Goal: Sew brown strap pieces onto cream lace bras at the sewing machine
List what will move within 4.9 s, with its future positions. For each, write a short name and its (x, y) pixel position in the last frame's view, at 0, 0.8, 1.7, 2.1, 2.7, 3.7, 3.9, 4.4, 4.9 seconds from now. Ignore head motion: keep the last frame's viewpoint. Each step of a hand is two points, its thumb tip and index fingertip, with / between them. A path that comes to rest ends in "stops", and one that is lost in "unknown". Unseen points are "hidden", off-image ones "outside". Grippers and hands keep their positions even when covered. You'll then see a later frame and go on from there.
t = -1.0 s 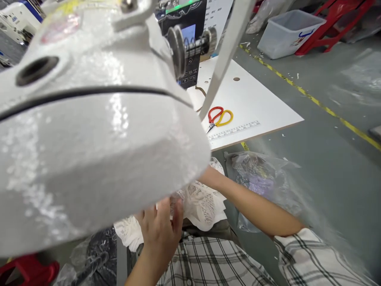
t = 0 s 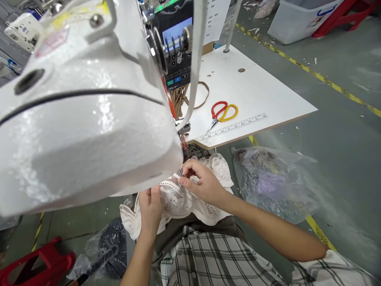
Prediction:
cream lace bra: (177, 199) (177, 222) outside (168, 274) (195, 245) (204, 255) (201, 257) (193, 260) (191, 243)
brown strap piece: hidden (188, 187) (150, 223) (128, 244) hidden hidden hidden hidden hidden
left hand: (155, 181)/(160, 183) (183, 222)/(177, 222) outside (134, 266)/outside (171, 216)/(179, 205) (194, 216)/(194, 216) (189, 220)/(184, 233) (176, 220)/(172, 231) (182, 212)/(174, 231)
right hand: (179, 179)/(184, 177) (185, 209)/(183, 208) (228, 277)/(202, 242) (198, 239)/(190, 217) (203, 256)/(195, 257) (201, 217)/(189, 216) (199, 198)/(189, 197) (228, 169)/(227, 152) (196, 190)/(195, 192)

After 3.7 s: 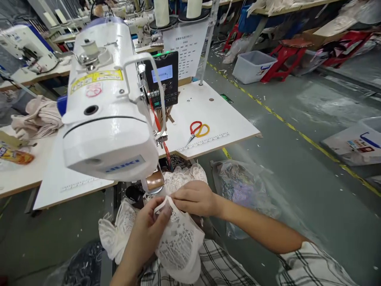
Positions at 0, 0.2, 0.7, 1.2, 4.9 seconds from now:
cream lace bra: (177, 238) (176, 244) (169, 246) (169, 232) (163, 204)
left hand: (171, 206)/(172, 209) (168, 212)/(164, 225) (157, 213)/(153, 226) (163, 207)/(155, 225) (149, 188)/(153, 182)
right hand: (177, 209)/(168, 209) (177, 196)/(169, 196) (201, 173)/(201, 160) (174, 188)/(174, 191) (152, 160)/(154, 162)

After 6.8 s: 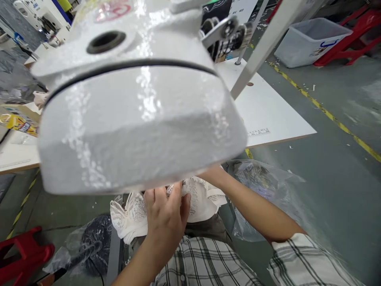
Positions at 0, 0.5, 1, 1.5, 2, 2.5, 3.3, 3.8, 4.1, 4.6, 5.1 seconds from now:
cream lace bra: (192, 203) (195, 201) (194, 200) (187, 202) (182, 202) (185, 201) (244, 252) (229, 272) outside (206, 270) (206, 258)
brown strap piece: hidden hidden hidden hidden hidden (183, 167) (192, 261) (193, 285) (165, 252) hidden hidden
left hand: (185, 194)/(181, 175) (185, 193)/(184, 173) (177, 195)/(174, 180) (160, 182)/(164, 182) (151, 183)/(158, 187) (148, 182)/(154, 180) (166, 254)/outside outside (140, 203)/(155, 209) (147, 215)/(150, 208) (168, 211)/(168, 206)

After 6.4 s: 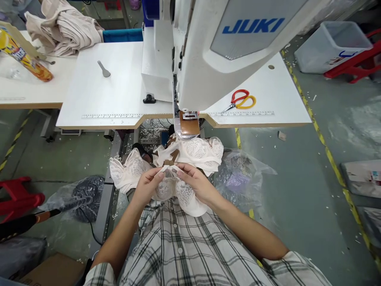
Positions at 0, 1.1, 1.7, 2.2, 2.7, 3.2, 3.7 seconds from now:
cream lace bra: (176, 189) (211, 189) (191, 155) (182, 156) (206, 146) stops
cream lace bra: (128, 171) (128, 171) (128, 171) (128, 171) (255, 193) (217, 161) (207, 165)
brown strap piece: hidden hidden hidden hidden hidden (222, 55) (279, 154)
left hand: (163, 173)/(167, 168) (158, 178)/(159, 180) (167, 160)/(169, 153) (124, 178)/(123, 184) (211, 154)/(209, 159) (202, 150)/(195, 161) (198, 144)/(199, 142)
right hand: (177, 171)/(172, 168) (295, 172)/(287, 168) (195, 144)/(197, 133) (180, 159)/(187, 141) (265, 199)/(248, 204) (222, 53)/(226, 53) (297, 189)/(293, 190)

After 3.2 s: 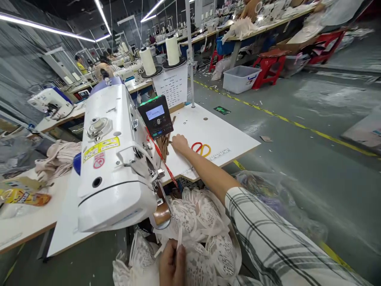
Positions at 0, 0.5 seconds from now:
cream lace bra: (196, 258) (181, 281)
brown strap piece: (168, 142) (221, 256)
left hand: (181, 245)/(184, 257) (170, 248)/(175, 235)
right hand: (167, 143)/(170, 140) outside

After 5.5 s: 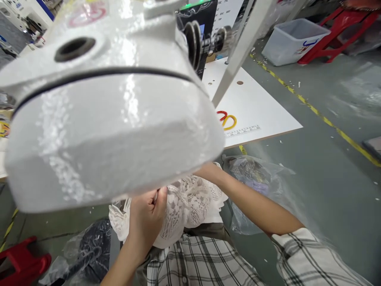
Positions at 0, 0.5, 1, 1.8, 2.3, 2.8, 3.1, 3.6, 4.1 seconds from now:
cream lace bra: (174, 213) (172, 211) (170, 209) (168, 210) (167, 219) (173, 206) (173, 206) (173, 208) (170, 207)
left hand: (164, 188)/(168, 180) (160, 189)/(163, 183) (156, 190)/(160, 182) (158, 187)/(163, 179) (159, 186)/(163, 179) (160, 187)/(165, 179) (159, 186)/(162, 178) (158, 185)/(160, 180) (155, 186)/(157, 179)

